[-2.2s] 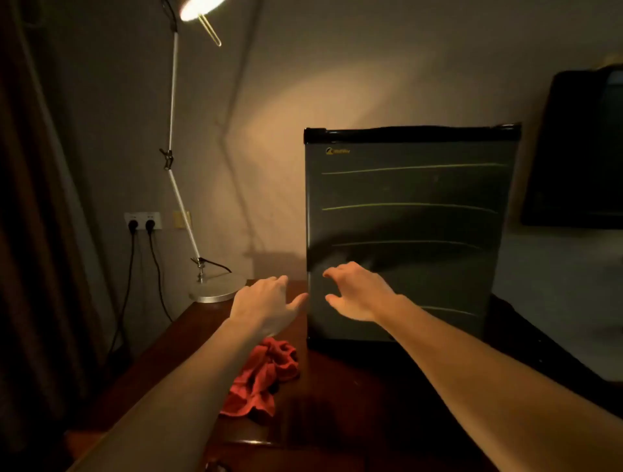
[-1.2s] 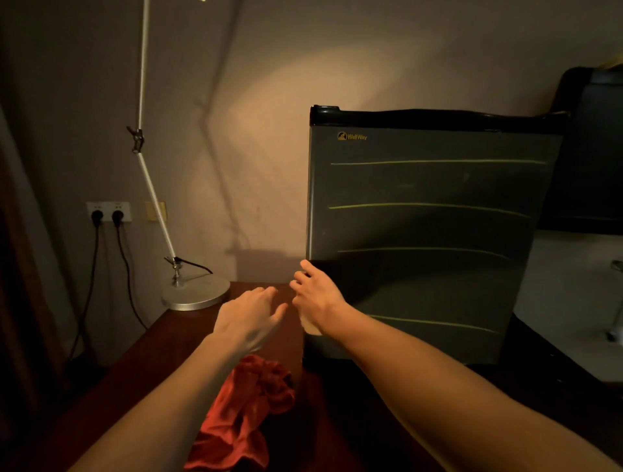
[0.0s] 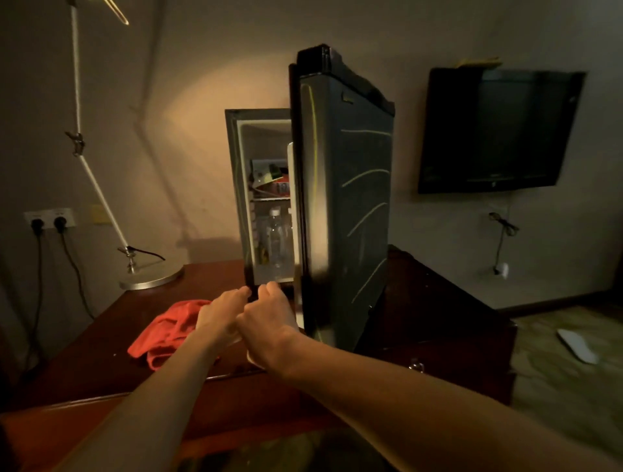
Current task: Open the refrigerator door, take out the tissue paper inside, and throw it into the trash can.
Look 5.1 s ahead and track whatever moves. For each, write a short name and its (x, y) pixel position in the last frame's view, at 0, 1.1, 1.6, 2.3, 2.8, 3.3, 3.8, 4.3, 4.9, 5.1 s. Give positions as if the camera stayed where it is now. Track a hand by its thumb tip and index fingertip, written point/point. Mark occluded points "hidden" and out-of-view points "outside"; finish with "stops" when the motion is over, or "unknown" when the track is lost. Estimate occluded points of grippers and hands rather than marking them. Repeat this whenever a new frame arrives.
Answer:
black mini fridge door: (346, 209) (477, 206) (482, 196) (469, 190) stops
crumpled white tissue: hidden (445, 284) (481, 271) (485, 261) (512, 269) outside outside outside hidden hidden
crumpled white tissue: hidden hidden hidden (453, 256) (480, 274) (560, 353) outside outside hidden hidden
left hand: (253, 311)/(251, 301) (407, 284)/(400, 268) (440, 266)/(440, 241) (455, 252)/(448, 253) (475, 262)/(483, 259) (602, 327)/(587, 340) outside outside outside outside
right hand: (252, 342)/(260, 327) (456, 304)/(446, 282) (484, 273)/(482, 267) (501, 258)/(490, 254) (530, 260)/(512, 254) outside outside outside outside outside

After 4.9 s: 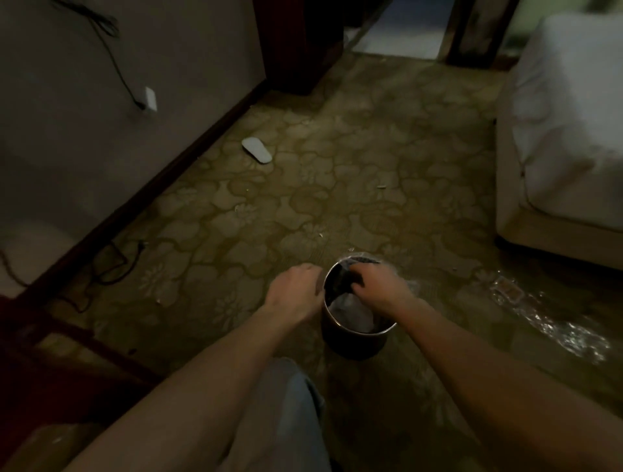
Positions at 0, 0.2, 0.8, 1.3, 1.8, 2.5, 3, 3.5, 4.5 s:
white tissue sheet: hidden hidden hidden hidden hidden outside (310, 277) (357, 297) hidden
left hand: (325, 285)/(320, 270) (291, 273)/(283, 257) unknown
right hand: (353, 282)/(348, 272) (328, 268)/(322, 247) outside unknown

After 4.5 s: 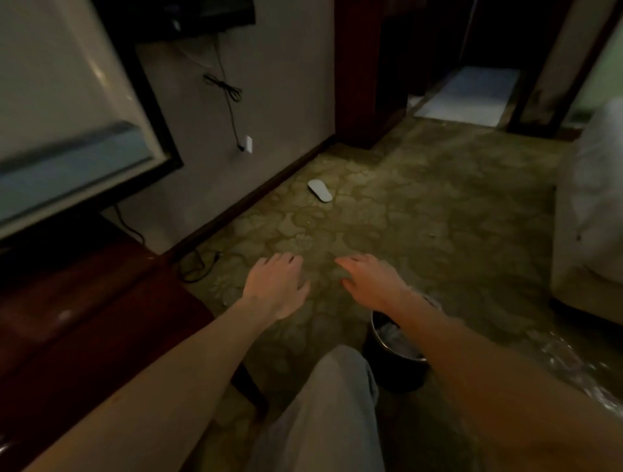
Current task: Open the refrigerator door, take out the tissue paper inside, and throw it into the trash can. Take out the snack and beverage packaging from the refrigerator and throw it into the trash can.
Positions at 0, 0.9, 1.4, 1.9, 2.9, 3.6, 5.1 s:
clear plastic wrapper: outside outside outside outside outside outside (388, 297)
clear and brown snack wrapper: hidden outside outside outside outside outside (421, 312)
left hand: (313, 276)/(303, 261) outside outside outside outside outside (389, 296)/(394, 287)
right hand: (342, 276)/(336, 257) outside outside outside outside outside (422, 310)/(428, 290)

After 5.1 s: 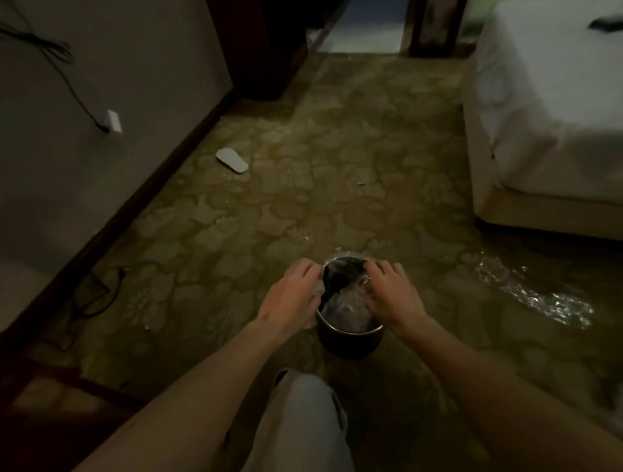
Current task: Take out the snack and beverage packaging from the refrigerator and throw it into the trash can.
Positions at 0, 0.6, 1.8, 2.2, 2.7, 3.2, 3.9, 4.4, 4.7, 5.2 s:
clear plastic wrapper: (320, 290) (344, 306) hidden hidden hidden hidden hidden hidden hidden hidden
clear and brown snack wrapper: (362, 290) (359, 305) hidden hidden hidden hidden hidden hidden hidden hidden
left hand: (320, 288)/(324, 275) (346, 300)/(344, 277) (297, 293)/(289, 265) (141, 315)/(123, 272) unknown
right hand: (362, 290)/(364, 264) (361, 306)/(360, 279) (313, 287)/(311, 258) (164, 339)/(159, 276) unknown

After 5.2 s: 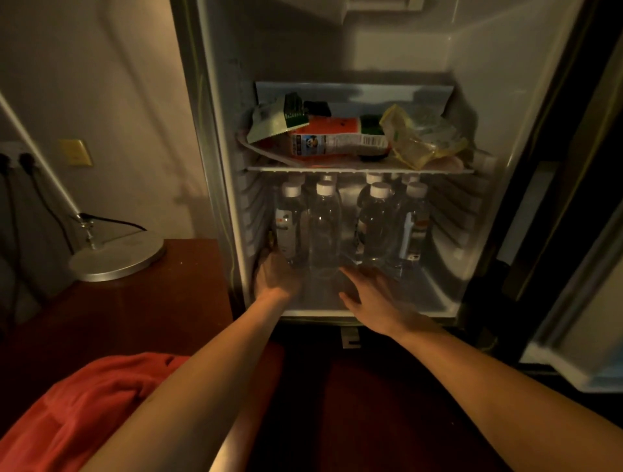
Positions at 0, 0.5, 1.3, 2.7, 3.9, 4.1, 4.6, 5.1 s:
small yellow snack wrapper: (271, 240) (270, 237) (267, 258) (325, 339) (338, 329) (345, 314) (342, 286) (385, 283)
translucent yellowish snack bag: (422, 137) (422, 137) (422, 137) (422, 137) (422, 137) (422, 137) (412, 133) (436, 133)
left hand: (307, 258)/(291, 250) (320, 262)/(294, 246) (292, 282)/(282, 266) (326, 284)/(325, 269) (337, 329)/(345, 320) (341, 318)/(350, 312) (347, 295)/(360, 274) (363, 269)/(373, 249)
right hand: (339, 292)/(339, 264) (341, 292)/(341, 264) (345, 293)/(345, 264) (404, 288)/(405, 247) (428, 193)/(464, 145) (424, 182)/(447, 131) (429, 163)/(425, 155) (482, 164)/(480, 156)

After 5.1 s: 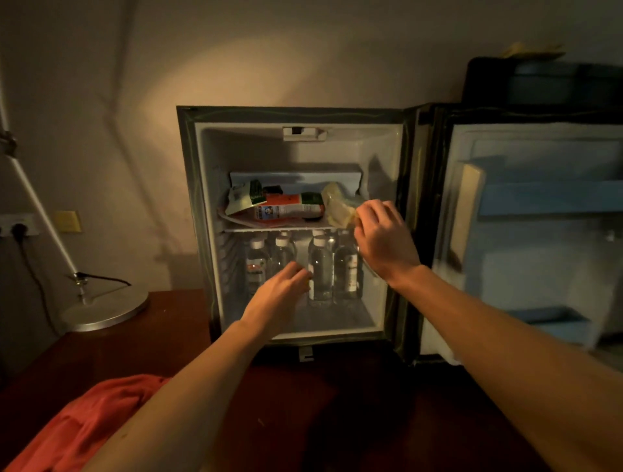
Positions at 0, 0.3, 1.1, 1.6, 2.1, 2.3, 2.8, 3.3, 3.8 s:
small yellow snack wrapper: (321, 304) (340, 298) outside outside outside outside hidden hidden hidden
translucent yellowish snack bag: (341, 206) (367, 268) outside outside outside outside outside stops
left hand: (305, 294)/(310, 280) (342, 309)/(347, 289) outside outside outside outside outside outside outside
right hand: (363, 224)/(362, 219) (402, 291)/(398, 278) outside outside outside outside outside outside outside

